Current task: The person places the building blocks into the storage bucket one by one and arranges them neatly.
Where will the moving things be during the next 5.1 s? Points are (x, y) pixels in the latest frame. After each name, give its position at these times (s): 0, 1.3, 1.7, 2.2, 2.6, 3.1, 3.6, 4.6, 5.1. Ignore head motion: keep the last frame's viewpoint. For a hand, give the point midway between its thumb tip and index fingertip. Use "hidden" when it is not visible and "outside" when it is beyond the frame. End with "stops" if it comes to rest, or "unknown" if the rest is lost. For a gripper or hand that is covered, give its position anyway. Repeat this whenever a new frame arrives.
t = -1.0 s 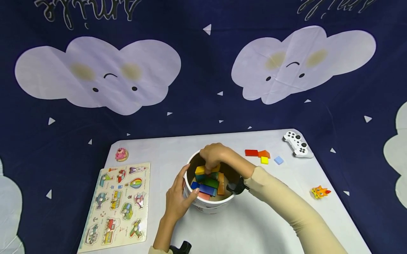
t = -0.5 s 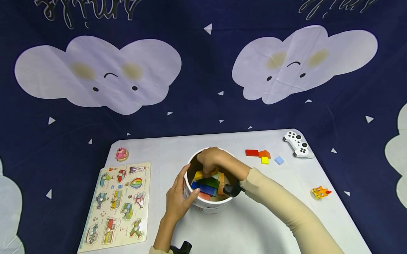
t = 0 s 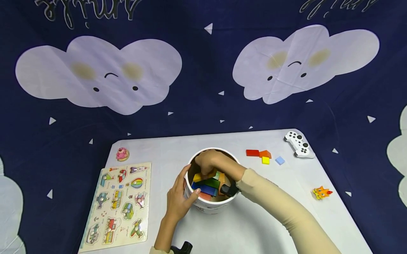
long yellow rectangular block: (201, 177) (215, 188) stops
small yellow square block: (266, 160) (266, 160) (266, 160) (266, 160) (267, 160) (266, 160) (267, 162) (258, 169) (254, 170)
right hand: (206, 175) (216, 160) (248, 150) (267, 158) (268, 161) (267, 161) (267, 163) (260, 172) (255, 173)

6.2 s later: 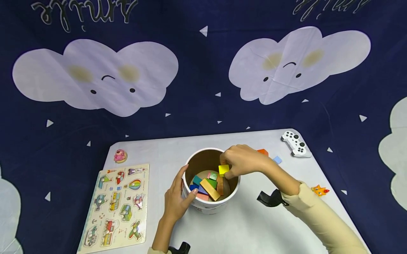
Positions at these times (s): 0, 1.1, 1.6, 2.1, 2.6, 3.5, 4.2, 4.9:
small yellow square block: (224, 169) (208, 167) (203, 170) (201, 174) (200, 183) stops
right hand: (229, 173) (212, 169) (207, 174) (204, 174) (199, 172) (259, 151) (279, 156) (279, 160)

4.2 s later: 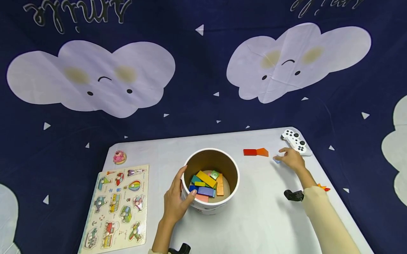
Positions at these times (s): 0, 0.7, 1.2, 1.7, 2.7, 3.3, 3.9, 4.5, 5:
light blue square block: (277, 159) (278, 159) (270, 156) (255, 151) (221, 165) (209, 171) (204, 174) (203, 179) (205, 182)
right hand: (279, 155) (279, 159) (272, 157) (256, 152) (224, 168) (212, 174) (207, 176) (206, 178) (204, 179)

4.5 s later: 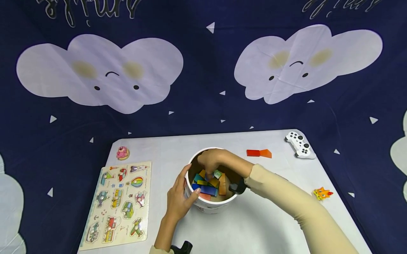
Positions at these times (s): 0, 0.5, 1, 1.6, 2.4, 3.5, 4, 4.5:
light blue square block: (208, 178) (209, 181) (210, 185) (208, 188) stops
right hand: (210, 177) (208, 178) (207, 179) (218, 156) (256, 149) (255, 157) (259, 156) (259, 154)

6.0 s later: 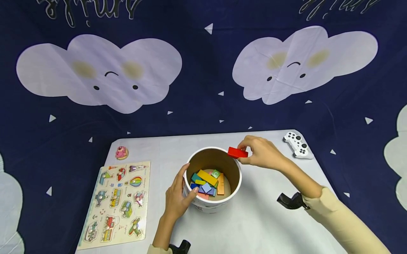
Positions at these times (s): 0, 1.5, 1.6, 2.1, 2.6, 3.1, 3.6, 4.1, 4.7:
red rectangular block: (238, 152) (209, 172) (208, 173) (204, 176) (202, 180) (210, 180) (227, 189) stops
right hand: (240, 155) (215, 172) (214, 172) (210, 174) (206, 177) (205, 178) (204, 175) (218, 157) (250, 148)

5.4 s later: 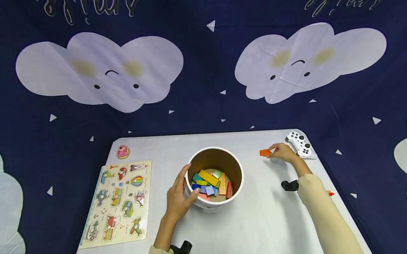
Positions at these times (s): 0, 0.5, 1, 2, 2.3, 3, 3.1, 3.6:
orange pentagon block: (265, 152) (266, 152) (265, 155) (260, 155) (259, 154) (252, 157) (251, 157) (241, 162)
right hand: (268, 154) (269, 153) (267, 156) (263, 157) (262, 156) (257, 162) (256, 162) (246, 165)

